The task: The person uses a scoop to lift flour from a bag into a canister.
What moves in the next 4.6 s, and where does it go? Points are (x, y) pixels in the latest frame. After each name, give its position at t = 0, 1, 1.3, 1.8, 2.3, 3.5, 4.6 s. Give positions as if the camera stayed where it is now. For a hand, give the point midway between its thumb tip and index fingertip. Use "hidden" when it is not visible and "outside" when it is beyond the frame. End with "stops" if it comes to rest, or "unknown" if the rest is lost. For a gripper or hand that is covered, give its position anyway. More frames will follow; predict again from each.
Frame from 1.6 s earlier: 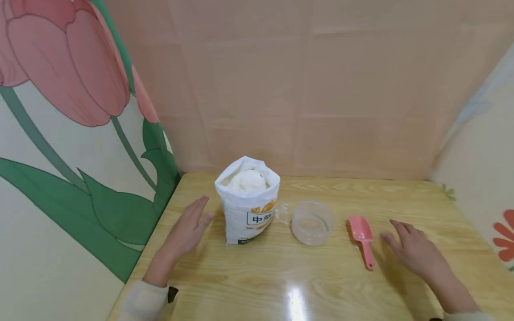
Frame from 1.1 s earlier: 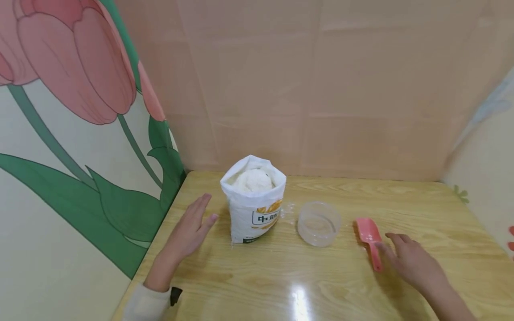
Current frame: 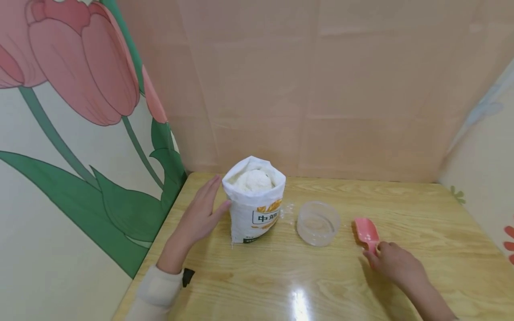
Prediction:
pink plastic scoop: (369, 237) (368, 235) (367, 235) (370, 228) (362, 213) (322, 180) (276, 173)
left hand: (235, 189) (251, 179) unknown
right hand: (381, 256) (380, 253) (385, 252) (389, 237) (385, 223) (344, 188) (297, 174)

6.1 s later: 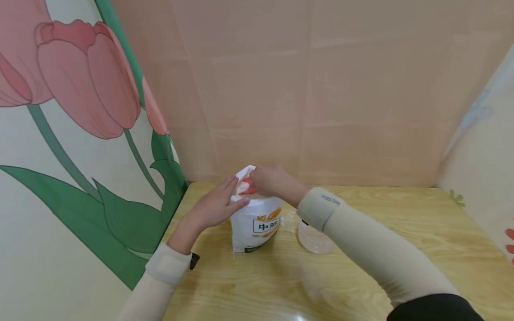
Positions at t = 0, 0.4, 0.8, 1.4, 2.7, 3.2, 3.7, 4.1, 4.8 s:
pink plastic scoop: (249, 185) (251, 184) (264, 181) (291, 178) (334, 207) (331, 215) (328, 217) (323, 218) (322, 217)
right hand: (267, 184) (270, 185) (282, 184) (312, 185) (354, 215) (351, 221) (346, 219) stops

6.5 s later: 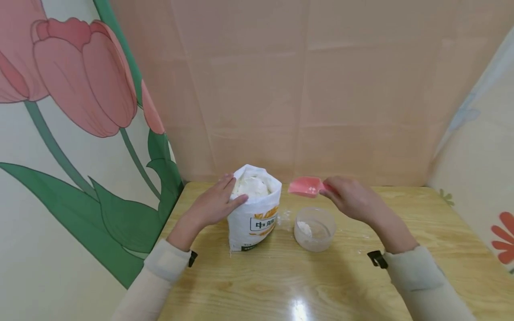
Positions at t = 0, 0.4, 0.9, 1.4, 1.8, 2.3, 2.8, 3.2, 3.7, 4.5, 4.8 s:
pink plastic scoop: (310, 186) (294, 176) (281, 178) (273, 180) (266, 184) (261, 192) (264, 188) (265, 185) (265, 183) (270, 182) (281, 180)
right hand: (332, 195) (315, 182) (302, 182) (293, 181) (284, 181) (276, 184) (281, 187) (280, 186) (282, 187) (289, 187) (300, 188)

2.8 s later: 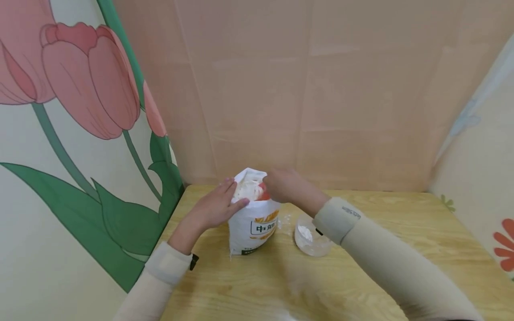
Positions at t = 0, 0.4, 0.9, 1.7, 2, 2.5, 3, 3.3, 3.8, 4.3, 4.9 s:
pink plastic scoop: (264, 191) (265, 188) (266, 185) (270, 185) (281, 183) (305, 192) (321, 206) (327, 214) (328, 221) (330, 225) (326, 220)
right hand: (282, 190) (281, 188) (283, 190) (289, 190) (301, 191) (326, 201) (342, 212) (347, 220) (347, 226) (349, 228) (346, 222)

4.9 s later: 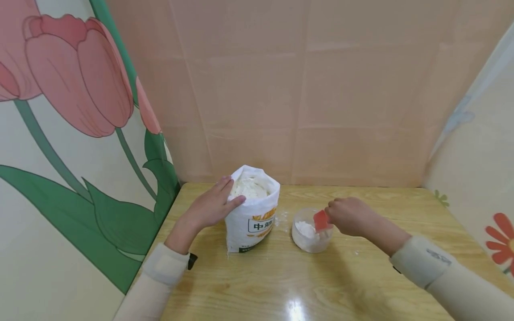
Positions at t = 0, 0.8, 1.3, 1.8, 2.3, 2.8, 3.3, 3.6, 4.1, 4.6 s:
pink plastic scoop: (324, 219) (328, 218) (329, 218) (324, 210) (316, 193) (303, 180) (280, 181) (274, 183) (261, 189) (248, 195)
right hand: (344, 221) (351, 223) (349, 224) (345, 217) (337, 201) (325, 188) (301, 186) (294, 187) (279, 190) (263, 200)

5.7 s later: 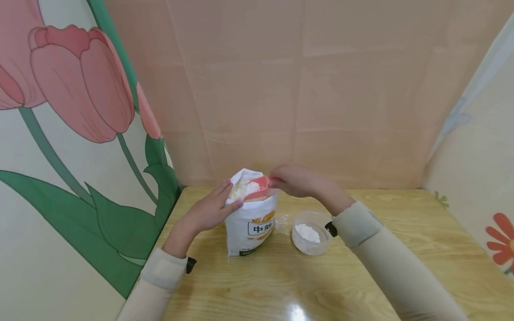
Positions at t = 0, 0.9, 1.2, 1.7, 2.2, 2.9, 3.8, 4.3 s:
pink plastic scoop: (259, 186) (273, 186) (290, 184) (312, 194) (319, 201) (325, 219) (326, 227) (327, 226)
right hand: (280, 188) (294, 191) (310, 191) (331, 200) (339, 209) (346, 225) stops

